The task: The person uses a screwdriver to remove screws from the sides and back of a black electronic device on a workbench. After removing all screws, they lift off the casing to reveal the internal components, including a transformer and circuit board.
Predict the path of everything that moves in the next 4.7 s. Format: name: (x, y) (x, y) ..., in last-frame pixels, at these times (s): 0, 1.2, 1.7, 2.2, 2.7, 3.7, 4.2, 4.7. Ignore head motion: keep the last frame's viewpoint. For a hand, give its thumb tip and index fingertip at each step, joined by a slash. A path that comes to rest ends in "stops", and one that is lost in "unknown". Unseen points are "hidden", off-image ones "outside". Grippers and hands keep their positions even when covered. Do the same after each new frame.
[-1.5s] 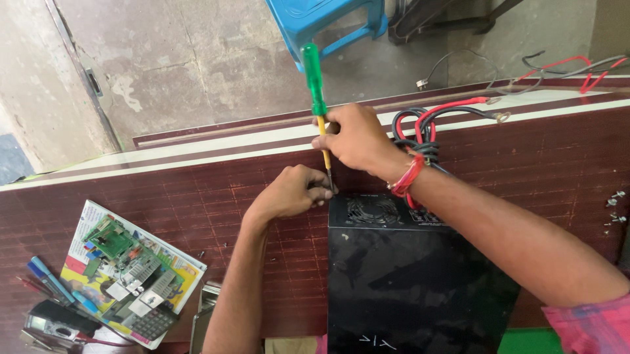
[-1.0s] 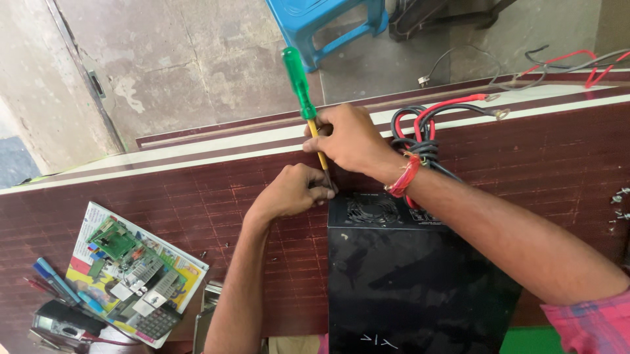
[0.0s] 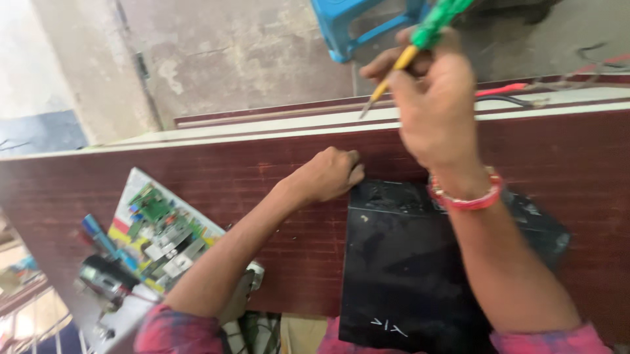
green and yellow screwdriver: (413, 49) outside (598, 112) (552, 112) (546, 113) (528, 139) (555, 116) (559, 112)
left hand: (359, 168)/(347, 169) (293, 183)/(294, 170) outside (594, 51)/outside (583, 52)/outside (618, 33)/(559, 10) outside/(602, 20) (617, 48)/outside
right hand: (395, 70)/(406, 42) outside (565, 137)/(577, 103) (531, 137)/(537, 106) (524, 138)/(530, 116) (506, 157)/(501, 145) (523, 159)/(510, 137) (528, 156)/(516, 130)

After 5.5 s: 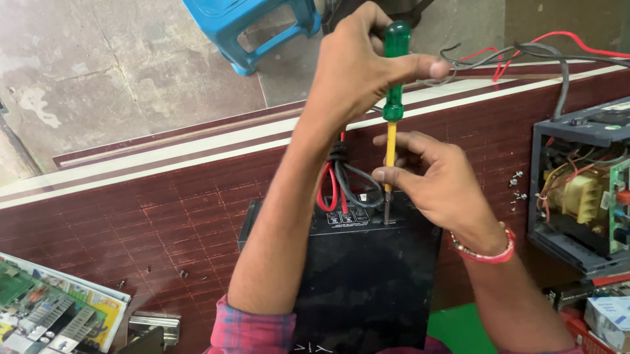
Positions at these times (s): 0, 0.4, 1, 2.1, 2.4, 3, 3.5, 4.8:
green and yellow screwdriver: (393, 118) (400, 119) (400, 99) (391, 76) (423, 99) (423, 101) (422, 101) (415, 104)
left hand: (441, 67)/(392, 44) (446, 45)/(408, 50) (424, 40)/(413, 22) (396, 9)/(390, 1) (437, 41)/(425, 1) (435, 56)/(432, 7) (428, 56)/(429, 11) (431, 54)/(407, 44)
right hand: (381, 172)/(377, 141) (381, 222)/(395, 203) (390, 221)/(391, 207) (427, 192)/(426, 175) (461, 146)/(442, 139) (416, 152)/(414, 151) stops

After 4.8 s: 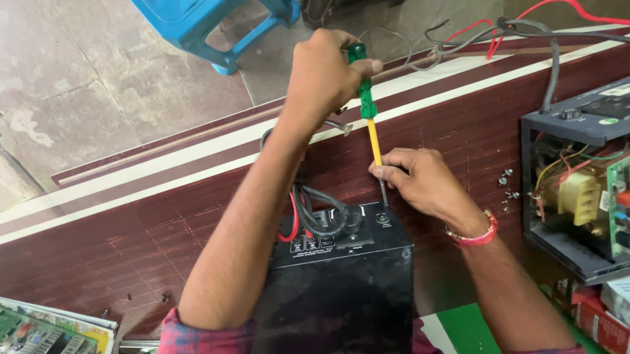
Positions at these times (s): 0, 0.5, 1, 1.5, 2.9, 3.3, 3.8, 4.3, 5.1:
green and yellow screwdriver: (370, 118) (382, 118) (385, 115) (383, 114) (383, 93) (367, 64) (367, 61) (367, 59) (369, 54)
left hand: (380, 64)/(355, 54) (409, 46)/(408, 26) (433, 55)/(398, 41) (416, 61)/(385, 52) (418, 35)/(393, 54) outside/(372, 6) outside/(372, 5) outside/(370, 5) (368, 4)/(374, 13)
right hand: (375, 169)/(375, 167) (381, 172)/(372, 165) (375, 171)/(370, 159) (375, 173)/(373, 164) (379, 199)/(385, 195) (385, 195)/(383, 194) (383, 196)/(385, 194) (385, 196)/(386, 194) (390, 203)/(379, 197)

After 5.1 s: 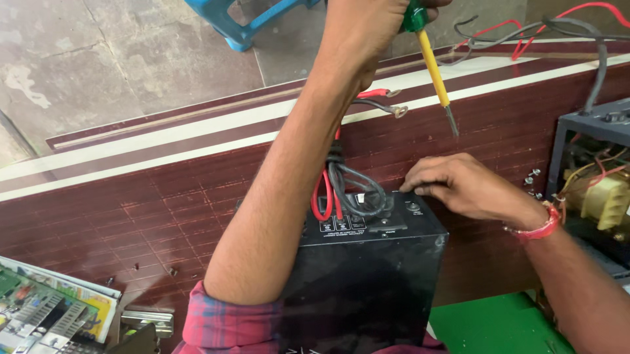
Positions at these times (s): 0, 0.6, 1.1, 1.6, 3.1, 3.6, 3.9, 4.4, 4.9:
green and yellow screwdriver: (421, 34) (416, 28) (319, 20) (130, 317) (219, 251) (214, 261) stops
left hand: outside outside outside outside (198, 317)/(171, 318) (159, 340)/outside (165, 333)/(129, 353) (166, 329)/(125, 351) (205, 335)/(192, 316)
right hand: (417, 194)/(405, 187) (420, 192)/(408, 185) (418, 197)/(406, 191) (419, 185)/(400, 177) (165, 260)/(162, 260) (163, 311)/(148, 303) (160, 341)/(149, 335) outside/(150, 351) (341, 343)/(347, 345)

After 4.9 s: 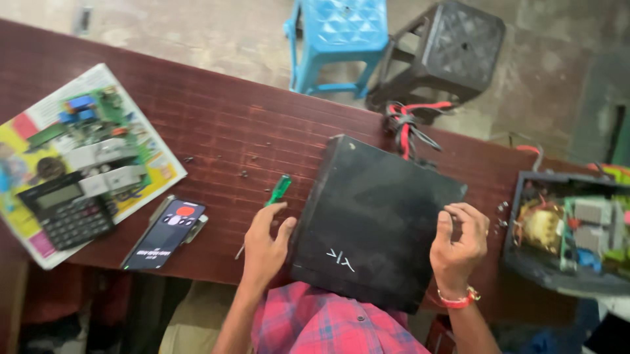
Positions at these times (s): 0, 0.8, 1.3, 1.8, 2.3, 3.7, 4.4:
black metal casing cover: (374, 224) (388, 222) (387, 220) (383, 208) (375, 213) (380, 213) (404, 220)
left hand: (291, 220)/(282, 204) (329, 178)/(323, 174) (339, 169)/(323, 162) (379, 134)/(376, 128) (389, 147)/(377, 137) (329, 158)/(322, 159) (341, 144)/(339, 138)
right hand: (442, 212)/(450, 209) (466, 236)/(448, 222) (458, 222)/(447, 212) (423, 158)/(424, 149) (406, 171)/(414, 168) (461, 197)/(469, 192) (511, 207)/(481, 183)

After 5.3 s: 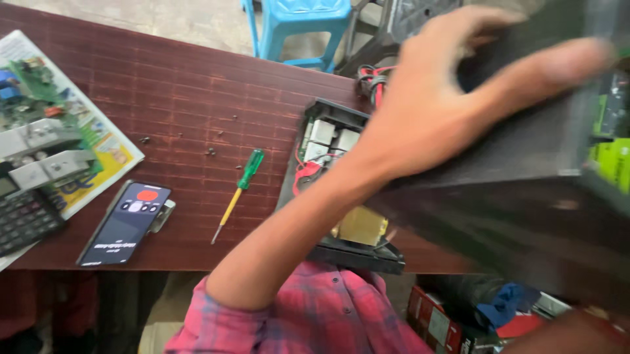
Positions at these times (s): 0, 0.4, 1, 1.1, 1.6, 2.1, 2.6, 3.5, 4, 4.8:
black metal casing cover: (512, 197) (599, 267) (510, 194) (509, 187) (502, 186) (495, 191) (492, 190) (501, 194) stops
inverter chassis with transformer and cables: (335, 167) (335, 167) (335, 167) (335, 167) (335, 167) (335, 167) (335, 167) (352, 186) (348, 194) (345, 197)
left hand: (552, 90)/(505, 47) (615, 146)/(570, 82) (309, 211)/(303, 200) (316, 221)/(312, 214) outside outside outside (302, 252)/(310, 235) (301, 255)/(300, 254) (312, 266)/(312, 259)
right hand: outside/(583, 238) outside (612, 323)/(580, 309) (604, 311)/(572, 296) (588, 301)/(550, 291) (567, 305)/(541, 290) (581, 310)/(554, 285) (387, 144)/(395, 125) (386, 132)/(386, 129) (372, 133)/(374, 131)

